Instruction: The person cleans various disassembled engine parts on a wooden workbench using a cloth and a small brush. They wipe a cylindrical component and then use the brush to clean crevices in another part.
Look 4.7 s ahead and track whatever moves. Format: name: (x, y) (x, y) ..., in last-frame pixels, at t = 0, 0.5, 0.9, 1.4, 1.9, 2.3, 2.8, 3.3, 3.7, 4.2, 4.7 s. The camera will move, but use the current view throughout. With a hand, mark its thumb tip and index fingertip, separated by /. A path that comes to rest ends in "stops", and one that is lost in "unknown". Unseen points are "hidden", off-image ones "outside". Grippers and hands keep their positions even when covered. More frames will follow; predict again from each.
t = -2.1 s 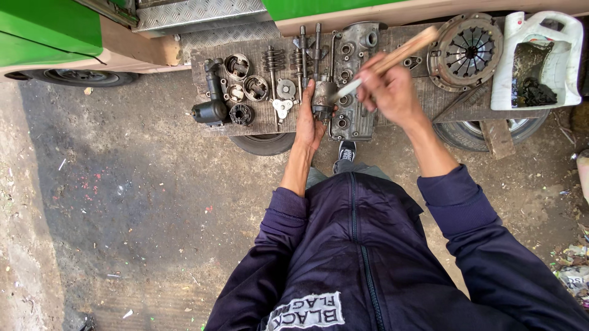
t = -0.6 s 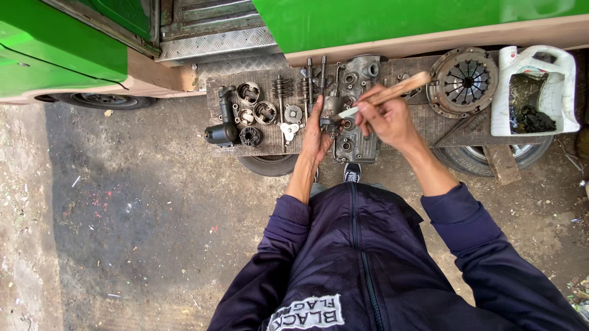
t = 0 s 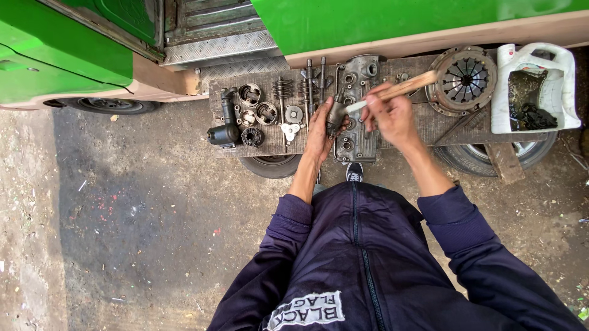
wooden-handled brush: (387, 94) (408, 76) (392, 92) (409, 85) (390, 88) (386, 98) (369, 104) (385, 96) (377, 106) (379, 99) (383, 94)
dark cylindrical metal engine part: (335, 120) (331, 116) (333, 119) (334, 123) (333, 121) (332, 116) (328, 118) (332, 118) (330, 119) (325, 113) (331, 113)
left hand: (328, 101)/(340, 107) (318, 101)/(341, 109) (320, 117)/(332, 103) (321, 122)/(335, 108) (326, 105)/(338, 111) (322, 103)/(331, 111) (321, 106)/(324, 113) (320, 107)/(325, 111) (319, 106)/(326, 109) (308, 106)/(324, 101) (316, 108)/(328, 101)
right hand: (371, 95)/(367, 100) (383, 79)/(377, 83) (382, 93)/(374, 102) (392, 83)/(383, 93) (371, 87)/(365, 91) (369, 101)/(365, 103) (357, 106)/(355, 110) (360, 101)/(356, 101) (362, 103)/(359, 105) (362, 99)/(357, 101) (371, 97)/(366, 97)

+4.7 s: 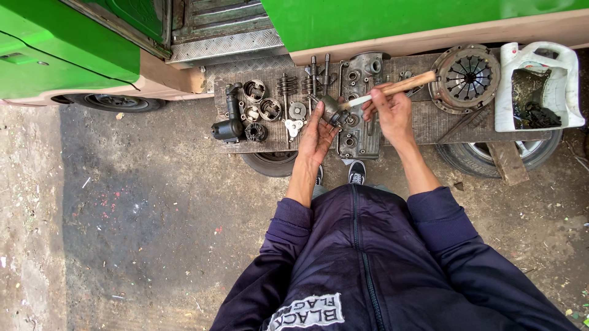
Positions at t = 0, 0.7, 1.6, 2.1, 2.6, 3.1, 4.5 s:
wooden-handled brush: (385, 91) (394, 96) (409, 101) (384, 99) (386, 93) (402, 87) (403, 109)
dark cylindrical metal engine part: (332, 110) (332, 107) (329, 100) (327, 99) (327, 96) (325, 94) (323, 106)
left hand: (318, 105)/(330, 99) (318, 105)/(324, 102) (314, 101)/(330, 99) (315, 100)/(332, 101) (312, 100)/(333, 101) (310, 100)/(332, 100) (308, 100)/(333, 119)
right hand: (372, 94)/(368, 95) (380, 96)/(373, 101) (391, 94)/(386, 93) (371, 97)/(369, 92) (370, 93)/(367, 88) (385, 84)/(380, 84) (387, 103)/(385, 98)

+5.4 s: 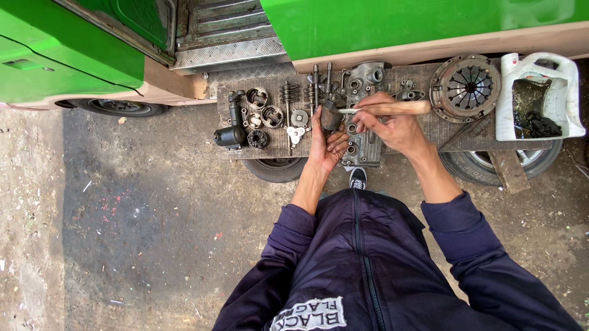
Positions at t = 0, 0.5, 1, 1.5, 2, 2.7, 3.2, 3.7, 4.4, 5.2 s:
wooden-handled brush: (383, 109) (385, 95) (386, 89) (382, 103) (373, 106) (376, 104) (384, 90) (372, 110) (377, 105) (389, 92)
dark cylindrical metal engine part: (331, 114) (333, 113) (334, 113) (322, 111) (322, 114) (321, 114) (317, 117) (316, 121) (321, 117) (321, 116)
left hand: (316, 105)/(337, 125) (315, 107)/(335, 129) (317, 107)/(337, 131) (305, 105)/(330, 125) (307, 106)/(330, 125) (308, 107)/(329, 127) (305, 114)/(326, 134) (305, 115)/(325, 135) (306, 108)/(329, 130) (307, 110)/(328, 130)
right hand: (362, 107)/(360, 103) (361, 101)/(359, 98) (367, 94)/(363, 91) (366, 110)/(362, 103) (362, 109)/(358, 103) (367, 104)/(362, 102) (367, 94)/(361, 94) (365, 105)/(359, 104) (367, 104)/(363, 99) (369, 93)/(365, 88)

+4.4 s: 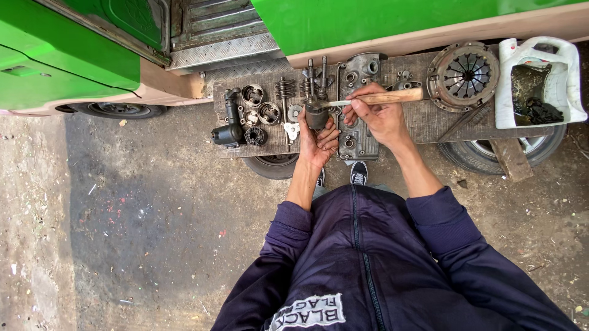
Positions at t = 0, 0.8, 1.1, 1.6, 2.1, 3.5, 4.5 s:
wooden-handled brush: (372, 99) (383, 86) (379, 81) (372, 78) (369, 82) (383, 72) (379, 94)
right hand: (362, 99)/(357, 95) (363, 88)/(359, 83) (357, 85)/(354, 81) (351, 88)/(348, 86) (349, 87)/(350, 88) (358, 78)/(357, 81) (361, 96)/(359, 96)

